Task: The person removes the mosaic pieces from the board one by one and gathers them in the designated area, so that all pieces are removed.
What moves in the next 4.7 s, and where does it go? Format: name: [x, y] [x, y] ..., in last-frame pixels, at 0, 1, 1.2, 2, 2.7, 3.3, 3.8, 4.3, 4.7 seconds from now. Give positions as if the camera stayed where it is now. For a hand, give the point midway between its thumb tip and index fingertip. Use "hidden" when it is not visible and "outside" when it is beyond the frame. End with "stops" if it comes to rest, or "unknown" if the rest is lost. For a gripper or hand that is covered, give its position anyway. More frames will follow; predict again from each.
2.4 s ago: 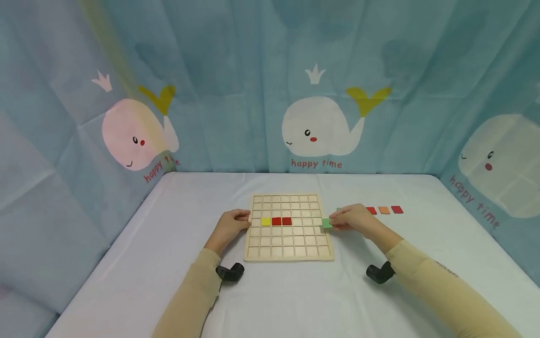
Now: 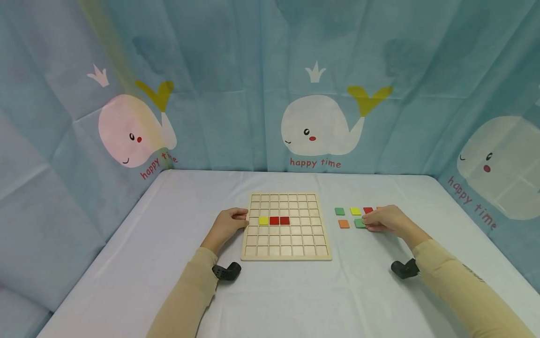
right hand: [364, 218] [354, 215] [336, 215] [294, 216] [281, 217] stops

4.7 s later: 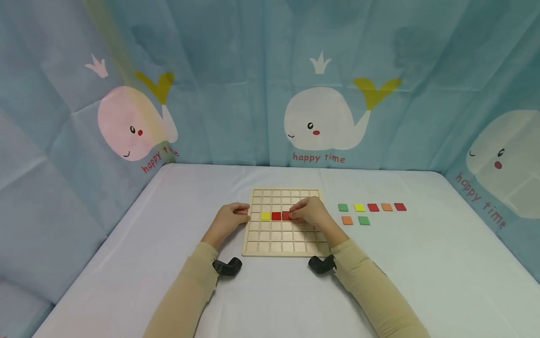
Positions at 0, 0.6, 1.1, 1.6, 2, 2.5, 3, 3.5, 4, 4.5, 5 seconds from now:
red square mosaic tile: [287, 216] [286, 216] [287, 216] [302, 217] [312, 217] [330, 216] [343, 216] [355, 216] [366, 216] [376, 217] [382, 217]
right hand: [284, 215] [284, 214] [286, 213] [300, 214] [311, 215] [329, 213] [342, 213] [354, 214] [365, 214] [376, 214] [382, 214]

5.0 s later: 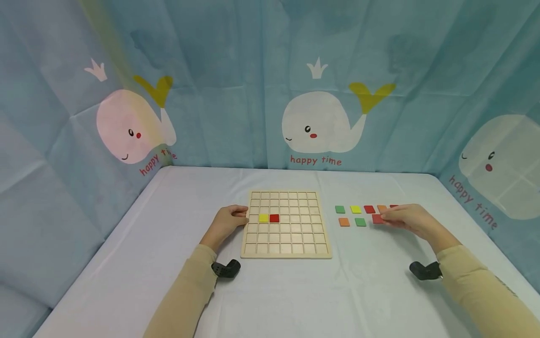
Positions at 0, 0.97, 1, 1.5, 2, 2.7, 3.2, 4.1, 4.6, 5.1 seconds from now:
right hand: [378, 216] [375, 217] [375, 217] [376, 218] [374, 212] [330, 210] [307, 211] [281, 215] [275, 215] [272, 218]

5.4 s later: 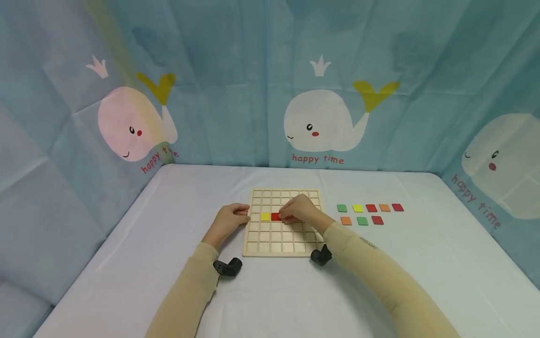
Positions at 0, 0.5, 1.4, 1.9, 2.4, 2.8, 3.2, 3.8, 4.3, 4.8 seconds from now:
red square mosaic tile: [276, 217] [276, 216] [276, 216] [278, 216] [290, 218] [304, 219] [320, 216] [341, 213] [362, 215] [381, 214]
right hand: [273, 216] [273, 215] [272, 214] [275, 213] [287, 216] [301, 216] [316, 213] [338, 209] [361, 211] [382, 210]

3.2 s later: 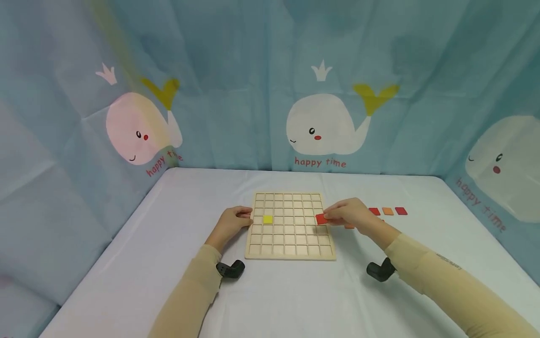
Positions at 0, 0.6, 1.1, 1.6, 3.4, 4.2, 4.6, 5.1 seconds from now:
red square mosaic tile: [321, 219] [342, 215] [364, 217] [383, 217] [393, 222] stops
right hand: [318, 216] [340, 212] [363, 213] [385, 213] [394, 212] [318, 207] [293, 211] [275, 213]

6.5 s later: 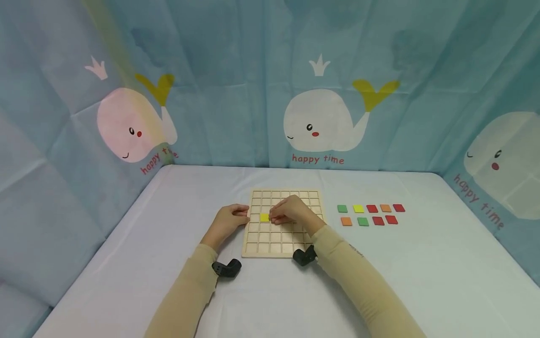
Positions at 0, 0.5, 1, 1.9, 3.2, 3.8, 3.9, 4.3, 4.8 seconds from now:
yellow square mosaic tile: [264, 218] [265, 217] [265, 217] [272, 215] [328, 220] [349, 220] [350, 220] [355, 219] hidden
right hand: [264, 215] [262, 216] [261, 215] [269, 213] [327, 218] [346, 217] [348, 218] [354, 216] unknown

